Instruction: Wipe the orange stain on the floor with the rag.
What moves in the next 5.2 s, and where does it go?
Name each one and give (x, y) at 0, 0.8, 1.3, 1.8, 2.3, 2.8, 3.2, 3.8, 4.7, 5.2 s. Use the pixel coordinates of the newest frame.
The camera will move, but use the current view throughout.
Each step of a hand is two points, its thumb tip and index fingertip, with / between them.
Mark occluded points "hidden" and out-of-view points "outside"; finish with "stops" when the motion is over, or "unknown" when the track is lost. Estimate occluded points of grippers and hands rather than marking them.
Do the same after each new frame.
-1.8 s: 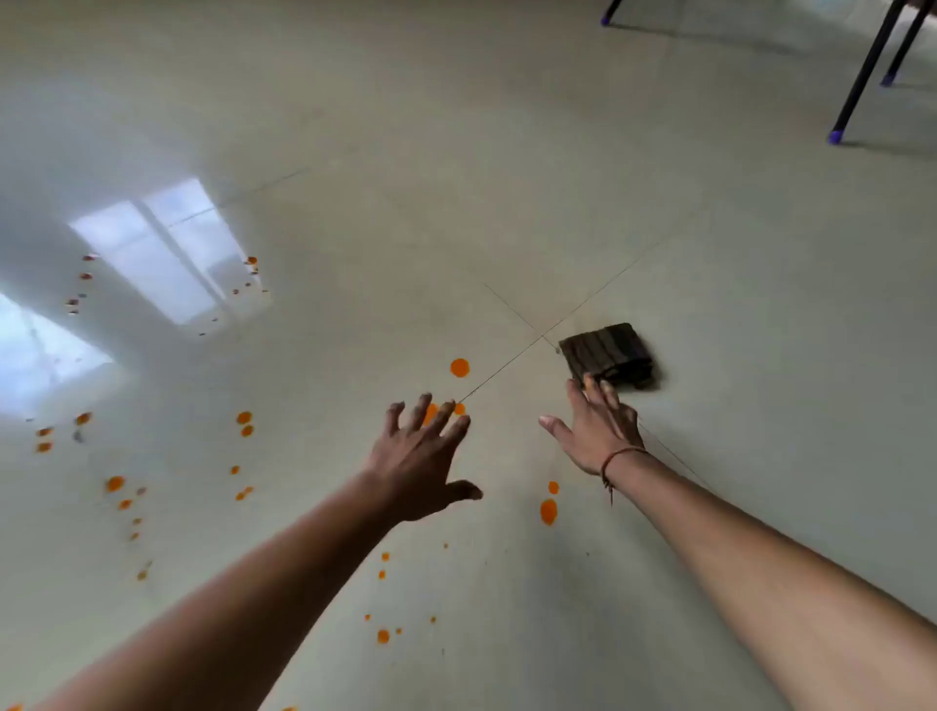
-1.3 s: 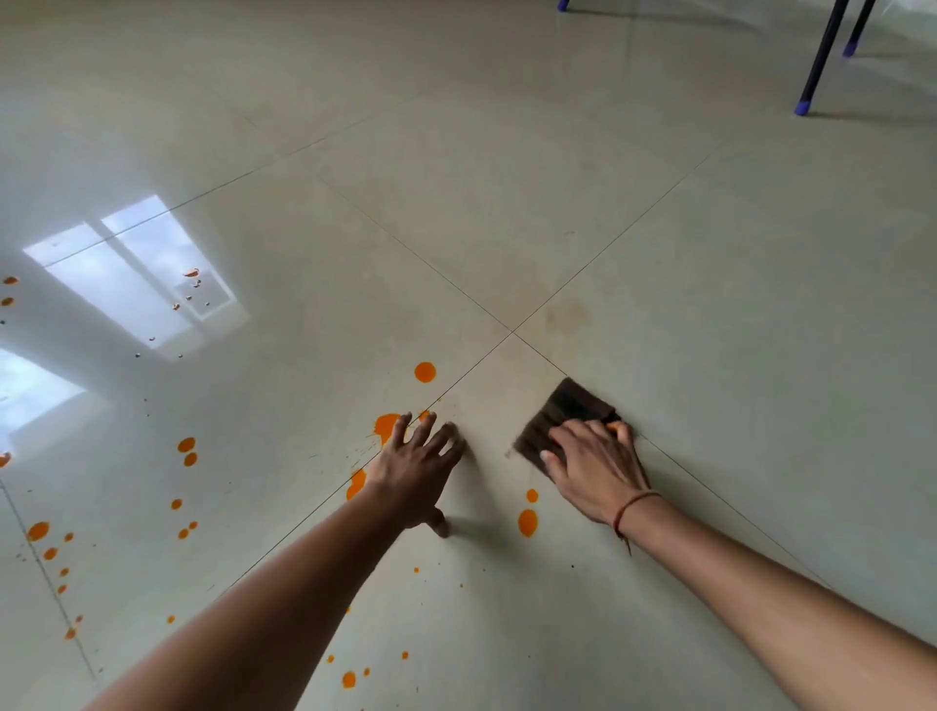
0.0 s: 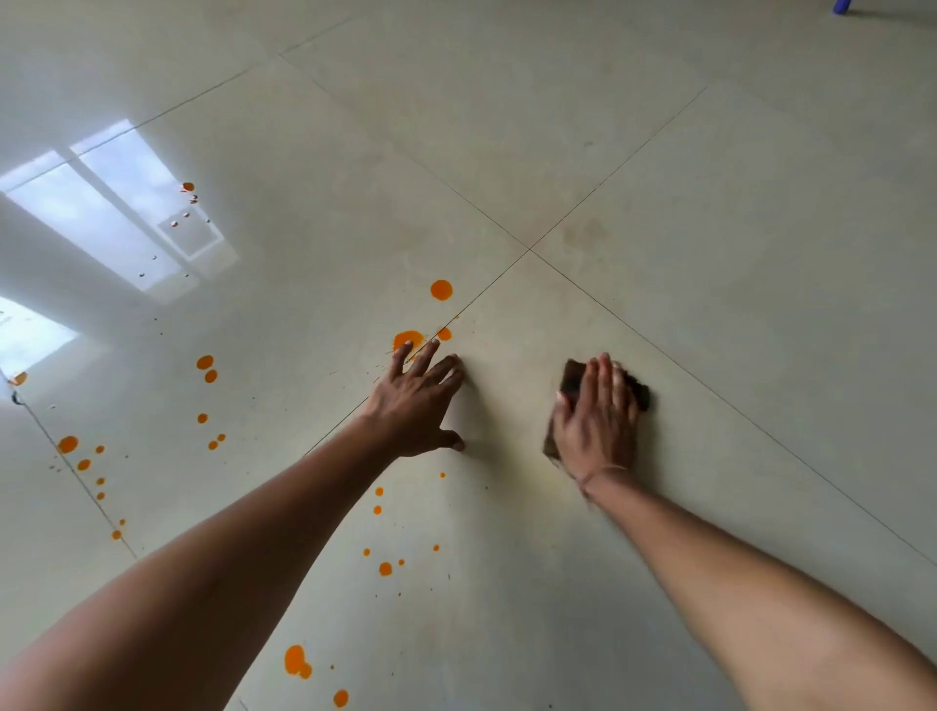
dark brown folded rag: (593, 410) (477, 569) (398, 425) (372, 474) (419, 505) (392, 486) (326, 569) outside outside (410, 662)
left hand: (467, 437)/(461, 359) (339, 540)/(323, 417) (311, 552)/(292, 413) (307, 550)/(292, 409) (310, 548)/(292, 407) (302, 560)/(277, 469) (232, 687)/(220, 573) outside/(205, 626) outside/(278, 578) (292, 697)/(283, 529)
right hand: (564, 394)/(595, 363) (444, 593)/(432, 521) (374, 437)/(376, 388) (356, 497)/(354, 437) (405, 527)/(390, 466) (364, 496)/(367, 433) (306, 580)/(295, 513) outside/(334, 668) outside (389, 647)/(397, 581)

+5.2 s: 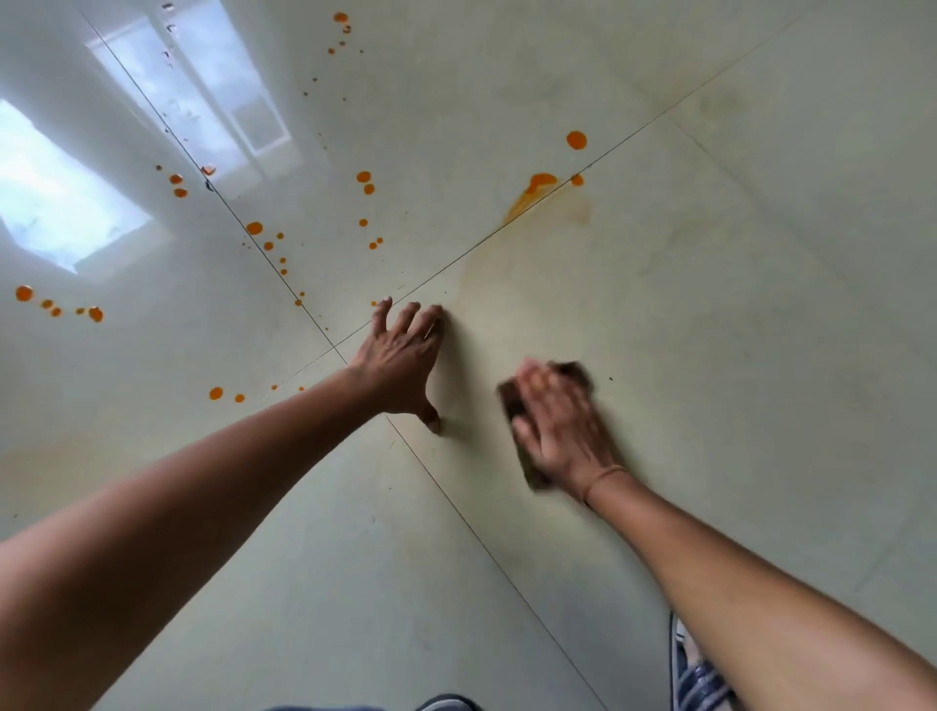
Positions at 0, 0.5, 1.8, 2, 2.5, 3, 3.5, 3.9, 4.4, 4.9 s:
dark brown folded rag: (546, 418) (494, 391) (366, 370) (375, 470) (361, 353) (313, 432) (292, 453) (284, 448) (324, 385) (274, 347)
left hand: (446, 433)/(435, 317) (443, 427)/(435, 312) (318, 471)/(197, 423) (319, 496)/(200, 424) (318, 501)/(198, 426) (241, 495)/(117, 427) (230, 514)/(118, 434) stops
right hand: (520, 416)/(526, 372) (466, 397)/(469, 352) (342, 389)/(324, 338) (369, 504)/(339, 459) (339, 375)/(322, 329) (284, 450)/(271, 396) (281, 488)/(254, 440) (279, 479)/(249, 435) (295, 404)/(284, 350) (242, 370)/(228, 315)

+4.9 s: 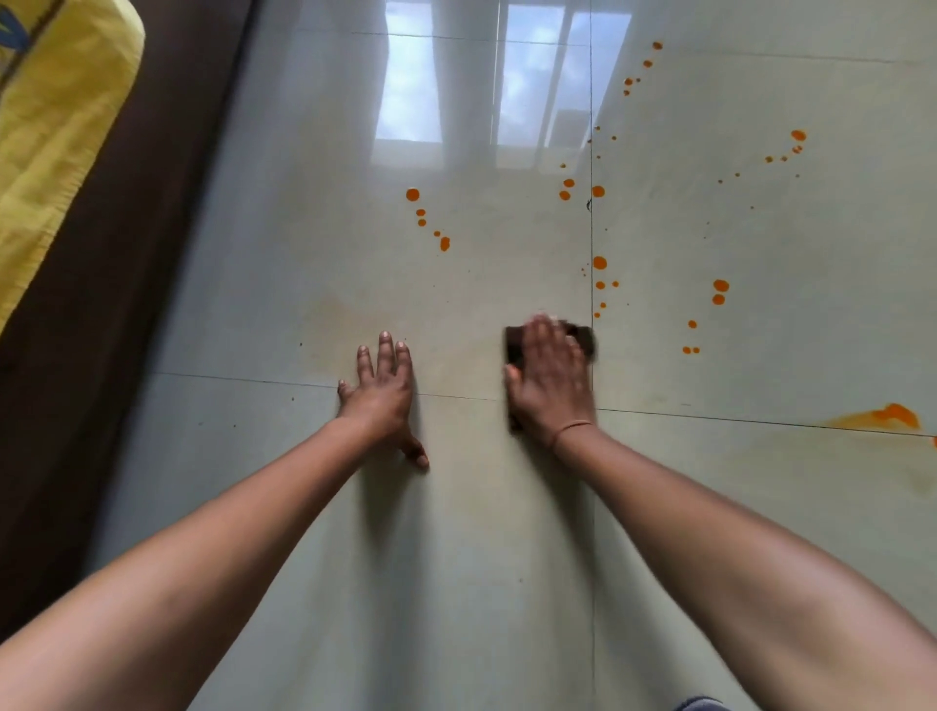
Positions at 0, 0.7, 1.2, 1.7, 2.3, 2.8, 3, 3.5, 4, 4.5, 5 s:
dark brown folded rag: (548, 369) (474, 392) (466, 372) (457, 336) (461, 196) (416, 226) (466, 254) (470, 250) (517, 349) (634, 327) (629, 270)
left hand: (424, 466)/(396, 344) (408, 397)/(366, 289) (386, 327)/(360, 238) (381, 321)/(355, 220) (382, 324)/(355, 222) (383, 322)/(354, 220) (383, 322)/(354, 220) (384, 322)/(357, 220) (437, 314)/(437, 205) (522, 328)/(517, 219) (522, 329)/(517, 219)
right hand: (512, 368)/(535, 319) (431, 398)/(466, 344) (438, 377)/(466, 320) (432, 362)/(434, 315) (426, 212)/(443, 168) (389, 248)/(395, 204) (442, 275)/(447, 232) (434, 265)/(449, 219) (490, 379)/(489, 330) (605, 337)/(615, 294) (585, 278)/(613, 238)

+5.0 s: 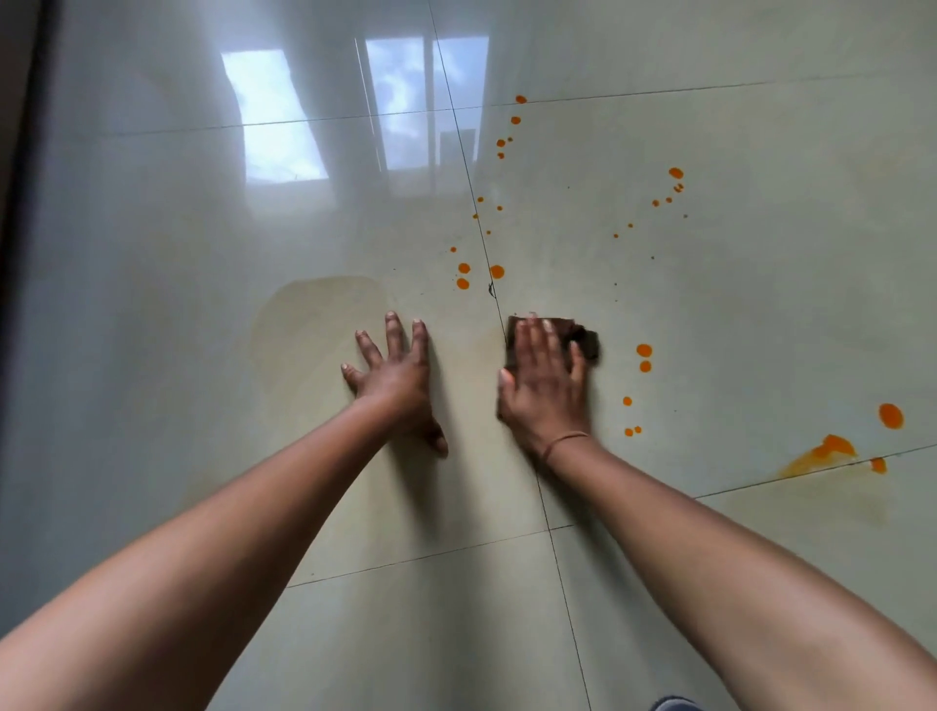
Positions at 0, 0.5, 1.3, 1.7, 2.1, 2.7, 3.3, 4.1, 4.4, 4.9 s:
dark brown folded rag: (549, 356) (587, 377) (627, 420) (663, 406) (746, 391) (755, 472) (860, 427) (827, 392) (891, 388) (824, 379)
left hand: (450, 453)/(416, 321) (460, 441)/(454, 315) (560, 464)/(544, 337) (588, 453)/(599, 331) (640, 437)/(643, 318) (695, 444)/(724, 330) (711, 460)/(741, 337) stops
right hand: (505, 374)/(524, 323) (555, 401)/(557, 346) (608, 448)/(600, 396) (641, 433)/(631, 383) (711, 399)/(724, 356) (723, 490)/(730, 441) (814, 422)/(851, 394) (782, 390)/(814, 357) (852, 373)/(897, 356) (794, 396)/(794, 354)

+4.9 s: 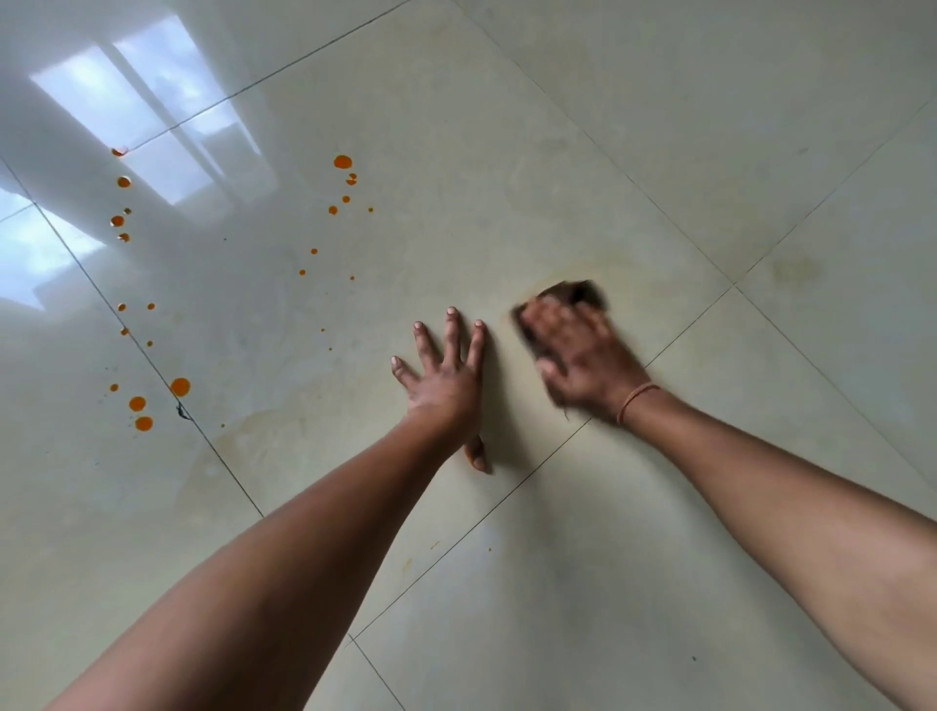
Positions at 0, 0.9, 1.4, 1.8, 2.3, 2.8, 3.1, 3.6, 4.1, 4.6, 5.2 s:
dark brown folded rag: (562, 325) (331, 421) (349, 364) (256, 451) (169, 370) (137, 383) (158, 379) (275, 362) (343, 331) (361, 385) (328, 260)
left hand: (482, 464)/(474, 322) (321, 512)/(233, 422) (282, 535)/(186, 451) (227, 553)/(107, 457) (229, 551)/(107, 461) (226, 550)/(103, 461) (227, 550)/(106, 461) (224, 554)/(106, 455) (269, 542)/(226, 421) (284, 470)/(228, 378) (238, 387)/(242, 255)
right hand: (542, 357)/(532, 309) (326, 471)/(299, 416) (326, 403)/(310, 344) (259, 496)/(214, 453) (160, 409)/(114, 361) (134, 427)/(87, 382) (150, 425)/(108, 372) (294, 405)/(242, 371) (315, 372)/(307, 314) (343, 429)/(315, 372) (296, 291)/(292, 233)

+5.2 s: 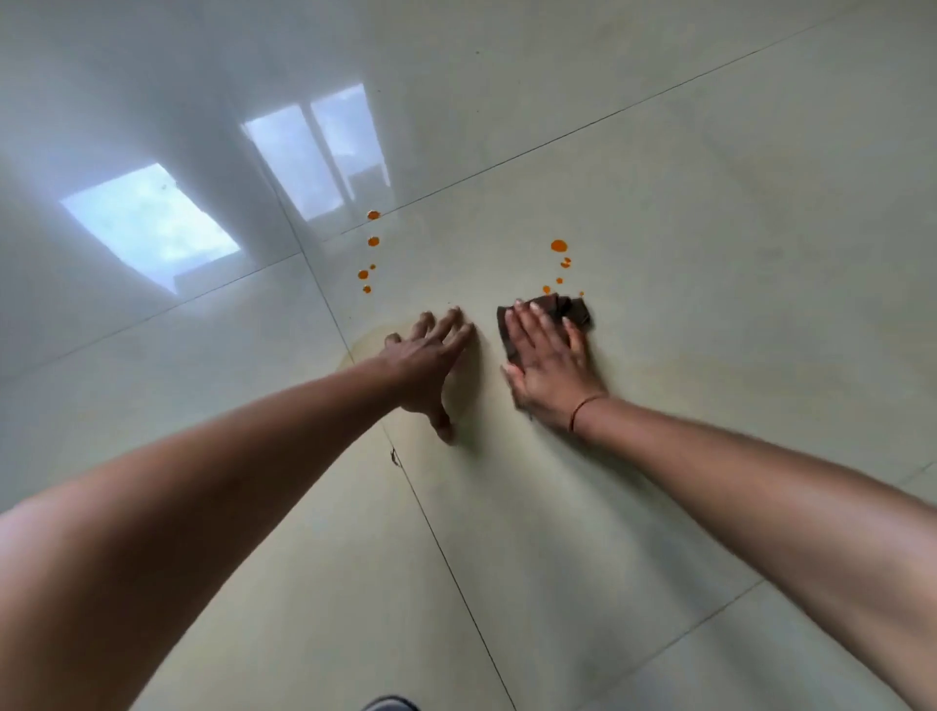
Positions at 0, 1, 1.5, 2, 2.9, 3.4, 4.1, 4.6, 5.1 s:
dark brown folded rag: (542, 337) (600, 275) (549, 268) (487, 350) (405, 303) (437, 230) (425, 332) (539, 286) (588, 358)
left hand: (450, 444)/(467, 320) (456, 415)/(480, 288) (456, 416)/(478, 291) (412, 414)/(358, 309) (355, 377)/(297, 272) (355, 373)/(297, 269) (352, 372)/(298, 266) (387, 386)/(427, 272) (529, 362)/(562, 254)
right hand: (507, 360)/(513, 307) (564, 285)/(580, 247) (515, 288)/(524, 244) (467, 382)/(458, 334) (394, 333)/(376, 297) (413, 252)/(407, 213) (423, 369)/(397, 332) (504, 305)/(512, 262) (561, 386)/(557, 339)

